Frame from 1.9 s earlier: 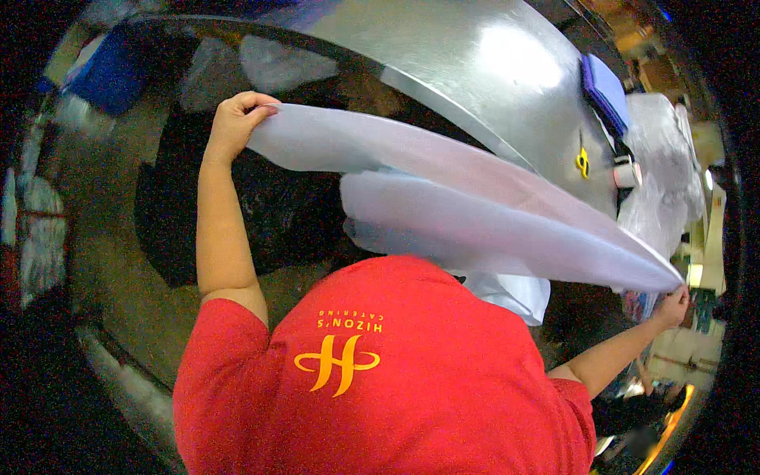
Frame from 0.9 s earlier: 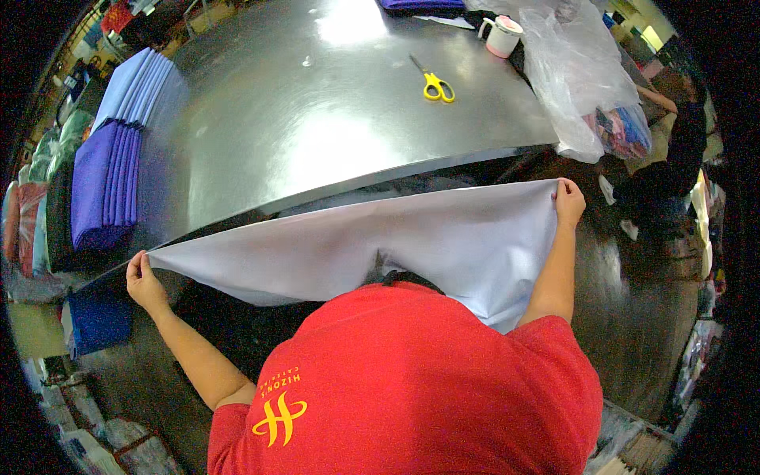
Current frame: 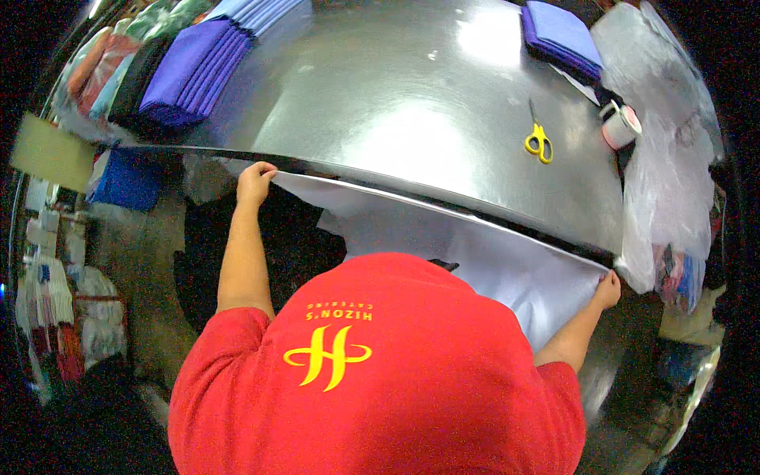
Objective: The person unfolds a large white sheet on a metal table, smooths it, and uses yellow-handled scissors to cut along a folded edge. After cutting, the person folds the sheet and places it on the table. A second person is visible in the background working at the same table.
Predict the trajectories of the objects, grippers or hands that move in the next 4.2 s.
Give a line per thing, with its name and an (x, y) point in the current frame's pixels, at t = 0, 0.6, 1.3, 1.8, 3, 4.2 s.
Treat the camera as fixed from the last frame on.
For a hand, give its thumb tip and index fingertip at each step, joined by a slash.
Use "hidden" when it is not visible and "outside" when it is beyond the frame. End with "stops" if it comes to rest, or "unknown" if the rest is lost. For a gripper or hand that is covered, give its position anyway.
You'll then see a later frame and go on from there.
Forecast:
large white sheet: (463, 243) (488, 260) (463, 243) (454, 232) (456, 246) (433, 277)
left hand: (274, 169)/(273, 167) (283, 162)/(280, 161) (288, 158)/(283, 158) (290, 157)/(277, 158) (286, 269)/(286, 270) (346, 231)/(346, 229)
right hand: (611, 272)/(611, 274) (612, 264)/(614, 266) (618, 257)/(620, 259) (619, 259)/(620, 260) (486, 298)/(485, 299) (383, 269)/(390, 262)

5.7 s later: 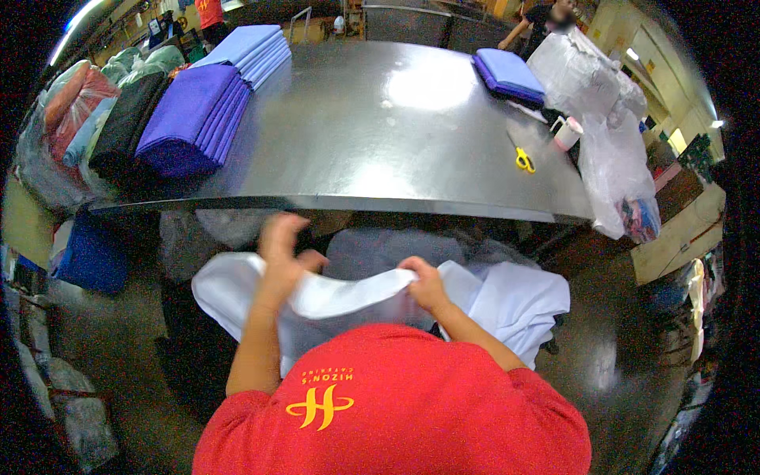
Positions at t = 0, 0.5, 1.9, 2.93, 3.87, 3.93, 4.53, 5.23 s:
large white sheet: (386, 297) (424, 283) (468, 380) (348, 433) outside outside (324, 456) outside
left hand: (320, 258)/(299, 221) (294, 234)/(300, 235) (361, 371)/(359, 371) (230, 436)/(217, 412) (178, 474)/(177, 470) outside/(185, 474) outside outside
right hand: (405, 281)/(401, 271) (430, 298)/(429, 294) (558, 267)/(592, 235) (305, 447)/(310, 441) (464, 364)/(519, 321) (481, 349)/(533, 301) (368, 434)/(361, 426) outside

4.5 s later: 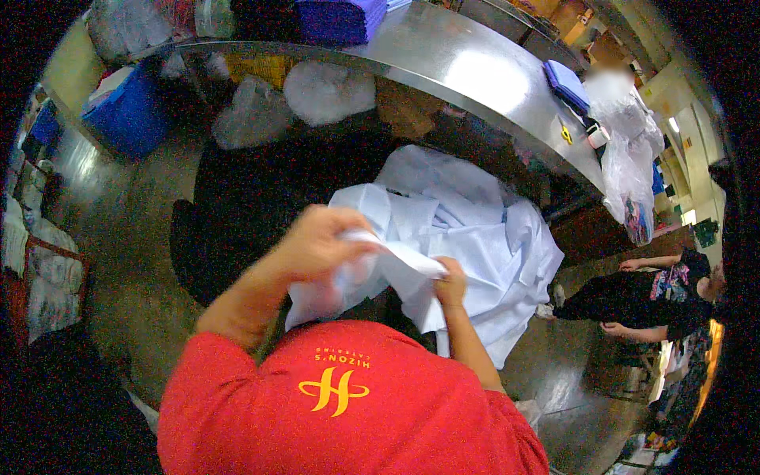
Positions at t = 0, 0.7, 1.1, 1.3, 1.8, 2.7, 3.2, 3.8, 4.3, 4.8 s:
large white sheet: (427, 249) (437, 294) (399, 293) (395, 284) (369, 282) (357, 265) (317, 291) (301, 255) (358, 251) (357, 251)
left hand: (362, 247)/(359, 241) (345, 307)/(349, 246) (90, 280)/(90, 254) (40, 292)/(39, 281) (48, 277)/(40, 274) (156, 159)/(163, 150) (97, 203)/(120, 178) (83, 170)/(82, 159) (349, 312)/(352, 282) (252, 251)/(254, 245)
right hand: (436, 275)/(435, 260) (366, 285)/(368, 264) (364, 320)/(364, 310) (367, 333)/(363, 323) (375, 324)/(374, 320) (378, 275)/(382, 275) (367, 322)/(367, 310) (468, 228)/(475, 221) (349, 298)/(354, 286) (382, 321)/(384, 312)

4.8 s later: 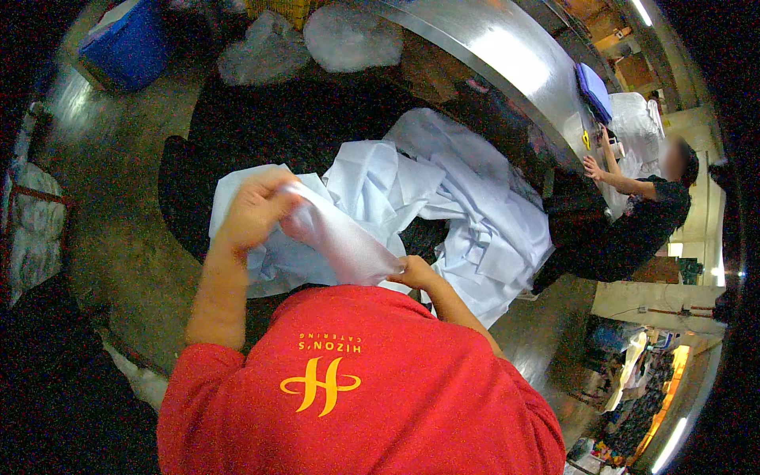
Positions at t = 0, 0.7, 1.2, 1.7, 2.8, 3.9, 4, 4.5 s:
large white sheet: (386, 208) (356, 190) (354, 198) (355, 204) (356, 199) (362, 186) (363, 188) (369, 190)
left hand: (294, 197)/(295, 190) (323, 245)/(325, 224) (219, 201)/(219, 199) (217, 193)/(216, 192) (308, 230)/(304, 223) (304, 238)/(298, 232) (304, 238)/(298, 231) (319, 248)/(313, 240)
right hand: (389, 278)/(391, 269) (336, 242)/(338, 237) (369, 240)/(371, 232) (419, 209)/(421, 204) (347, 249)/(350, 238) (368, 238)/(368, 231) (368, 237)/(368, 230) (409, 220)/(409, 181)

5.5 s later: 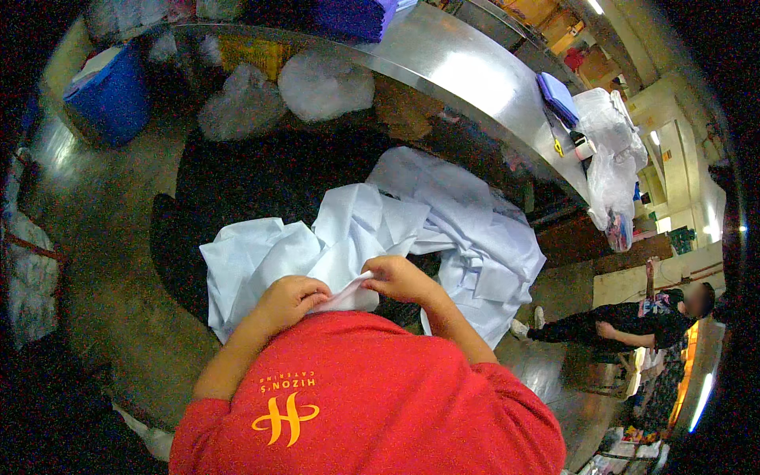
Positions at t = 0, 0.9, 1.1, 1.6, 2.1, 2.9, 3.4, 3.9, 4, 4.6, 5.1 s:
right hand: (363, 285)/(365, 275) (582, 189)/(591, 170) (575, 189)/(585, 170) (569, 177)/(579, 159) (556, 167)/(564, 153) (377, 278)/(358, 255) (364, 295)/(345, 274) (357, 304)/(338, 284) (356, 305)/(338, 284) (352, 311)/(333, 293) (353, 313)/(334, 293)

